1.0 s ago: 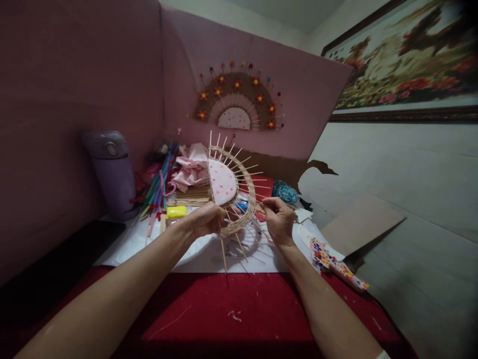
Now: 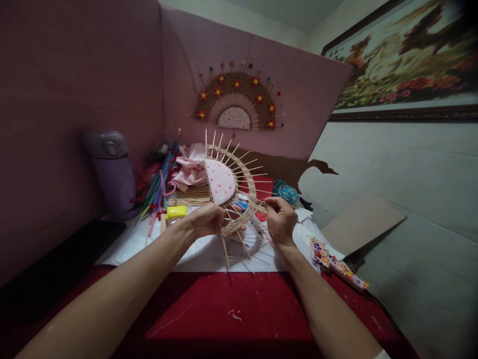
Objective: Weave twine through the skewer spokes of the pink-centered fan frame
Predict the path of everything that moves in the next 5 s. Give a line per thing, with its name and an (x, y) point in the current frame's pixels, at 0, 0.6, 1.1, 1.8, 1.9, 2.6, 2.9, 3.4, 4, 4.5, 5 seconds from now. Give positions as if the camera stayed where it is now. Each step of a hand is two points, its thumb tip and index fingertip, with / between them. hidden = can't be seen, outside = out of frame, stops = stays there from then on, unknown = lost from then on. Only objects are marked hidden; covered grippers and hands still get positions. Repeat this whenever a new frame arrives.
strand of jute twine: (262, 202) (262, 203) (263, 202) (262, 201) (262, 201) (256, 204) stops
left hand: (226, 222)/(241, 212) (223, 221)/(238, 208) (222, 221)/(237, 209) (217, 216)/(231, 206) stops
right hand: (267, 202)/(264, 203) (265, 201)/(264, 202) (265, 201)/(264, 203) (262, 202)/(262, 204) (263, 201)/(263, 202) (257, 203)/(256, 202) (257, 202)/(254, 207) (250, 206)/(251, 209) (252, 206)/(254, 209) (254, 204)/(256, 207) (256, 205)/(256, 207)

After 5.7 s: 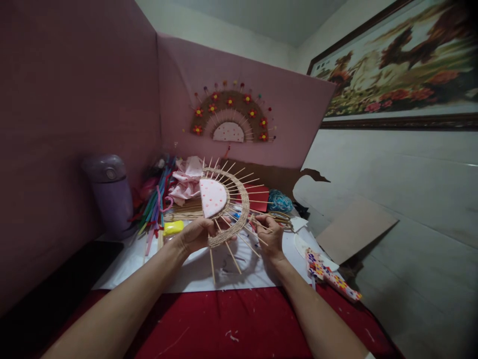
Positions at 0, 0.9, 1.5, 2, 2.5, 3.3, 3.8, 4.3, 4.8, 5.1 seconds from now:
pink-centered skewer fan frame: (223, 202) (222, 198) (219, 198) (230, 207) (232, 214) (234, 210) stops
strand of jute twine: (251, 218) (247, 216) (258, 216) (252, 215) (250, 218) (241, 224) (239, 225) (239, 229) stops
left hand: (214, 235)/(229, 222) (210, 232)/(225, 221) (208, 232)/(221, 223) (214, 242)/(228, 234) (213, 217)/(213, 201) (243, 232)/(239, 232) (243, 227)/(239, 230) (239, 232)/(239, 234) stops
right hand: (254, 219)/(253, 218) (249, 220)/(248, 219) (261, 217)/(261, 216) (258, 221)/(256, 223) (253, 220)/(246, 221) (248, 226)/(244, 225) (243, 230)/(239, 227) (242, 232)/(239, 234) (243, 232)/(237, 230) (243, 233)/(240, 234)

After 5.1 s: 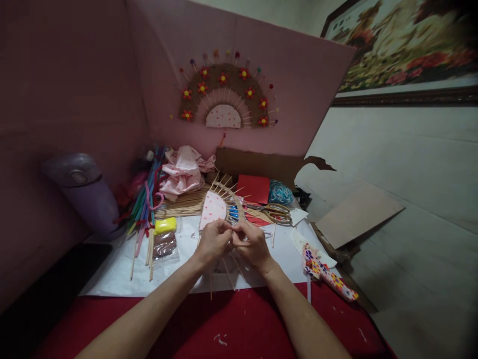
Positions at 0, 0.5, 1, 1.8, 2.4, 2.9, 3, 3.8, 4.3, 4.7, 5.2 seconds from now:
strand of jute twine: (232, 228) (244, 221) (252, 219) (234, 228) (238, 231) (236, 232) (235, 232) (229, 225) (236, 230) (235, 227) (229, 231)
left hand: (231, 232)/(233, 233) (236, 229)/(232, 232) (237, 228)/(229, 235) (235, 226)/(228, 233) (233, 233)/(236, 234) (232, 234)/(235, 239) (232, 235)/(234, 239) (194, 198)/(197, 205) (233, 232)/(238, 232) (233, 230)/(229, 237) (228, 232)/(231, 238)
right hand: (235, 233)/(232, 234) (262, 216)/(260, 215) (274, 209)/(274, 210) (241, 230)/(237, 229) (238, 233)/(240, 236) (237, 237)/(237, 238) (236, 237)/(238, 239) (239, 228)/(237, 231) (236, 234)/(240, 231) (243, 227)/(241, 228) (232, 234)/(229, 236)

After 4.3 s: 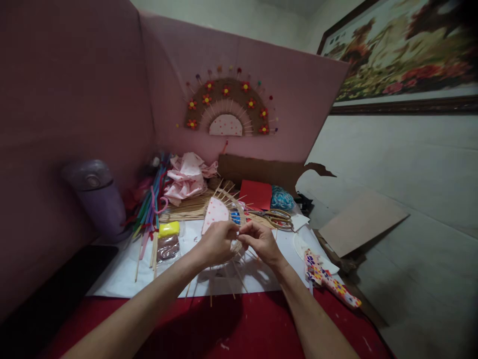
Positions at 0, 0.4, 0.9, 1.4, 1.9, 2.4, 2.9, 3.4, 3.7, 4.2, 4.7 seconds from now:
left hand: (235, 235)/(240, 236) (235, 233)/(231, 241) (230, 235)/(233, 241) (228, 240)/(234, 243) (229, 239)/(233, 245) (235, 236)/(235, 242) (234, 230)/(229, 240) (234, 232)/(229, 244) (235, 234)/(232, 243) (230, 239)/(234, 243) (229, 243)/(236, 246)
right hand: (238, 237)/(242, 234) (245, 230)/(243, 232) (235, 238)/(231, 239) (236, 238)/(233, 240) (234, 240)/(231, 243) (252, 222)/(250, 226) (255, 223)/(252, 230) (232, 237)/(232, 241) (235, 237)/(232, 239) (235, 237)/(235, 241) (236, 238)/(233, 243)

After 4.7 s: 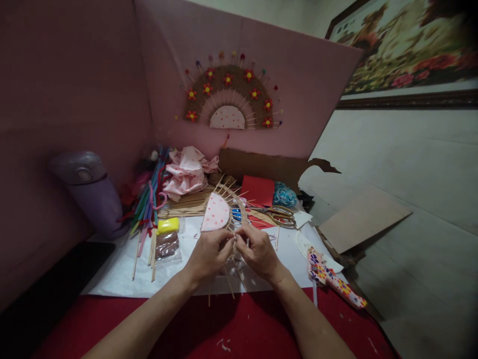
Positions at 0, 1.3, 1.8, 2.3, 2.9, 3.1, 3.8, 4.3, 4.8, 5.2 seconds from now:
strand of jute twine: (235, 234) (248, 226) (251, 218) (233, 232) (248, 226) (258, 223) (248, 221) (233, 232) (228, 234) (235, 234)
left hand: (231, 241)/(237, 244) (233, 241)/(237, 245) (232, 232)/(232, 238) (231, 237)/(235, 240) (233, 237)/(234, 241) (236, 234)/(232, 240) (230, 231)/(229, 241) (230, 232)/(229, 241) (232, 228)/(227, 238) (209, 215)/(203, 210)
right hand: (238, 236)/(235, 241) (256, 221)/(255, 226) (270, 213)/(271, 213) (236, 236)/(233, 237) (260, 220)/(258, 223) (288, 208)/(284, 214) (267, 213)/(263, 214) (236, 235)/(233, 238) (231, 241)/(229, 240) (236, 235)/(235, 240)

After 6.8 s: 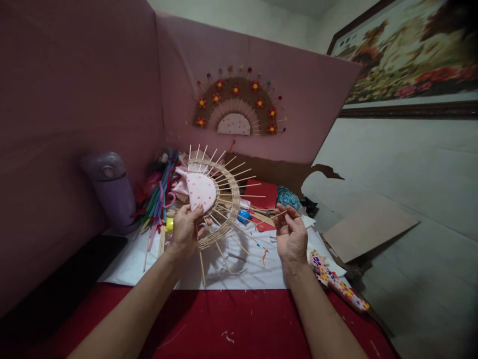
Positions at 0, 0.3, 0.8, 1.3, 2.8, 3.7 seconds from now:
pink-centered skewer fan frame: (214, 197) (213, 201) (233, 212) (222, 205) (233, 210) hidden
strand of jute twine: (273, 215) (269, 212) (265, 218) (263, 218) (251, 221) (250, 221)
left hand: (206, 205)/(202, 205) (204, 208)/(204, 208) (217, 215)/(222, 220) (215, 212)/(213, 219) (225, 222)/(232, 219) unknown
right hand: (286, 213)/(289, 208) (275, 213)/(280, 212) (260, 216)/(259, 219) (263, 216)/(264, 220) (250, 223)/(248, 228) (251, 222)/(244, 212)

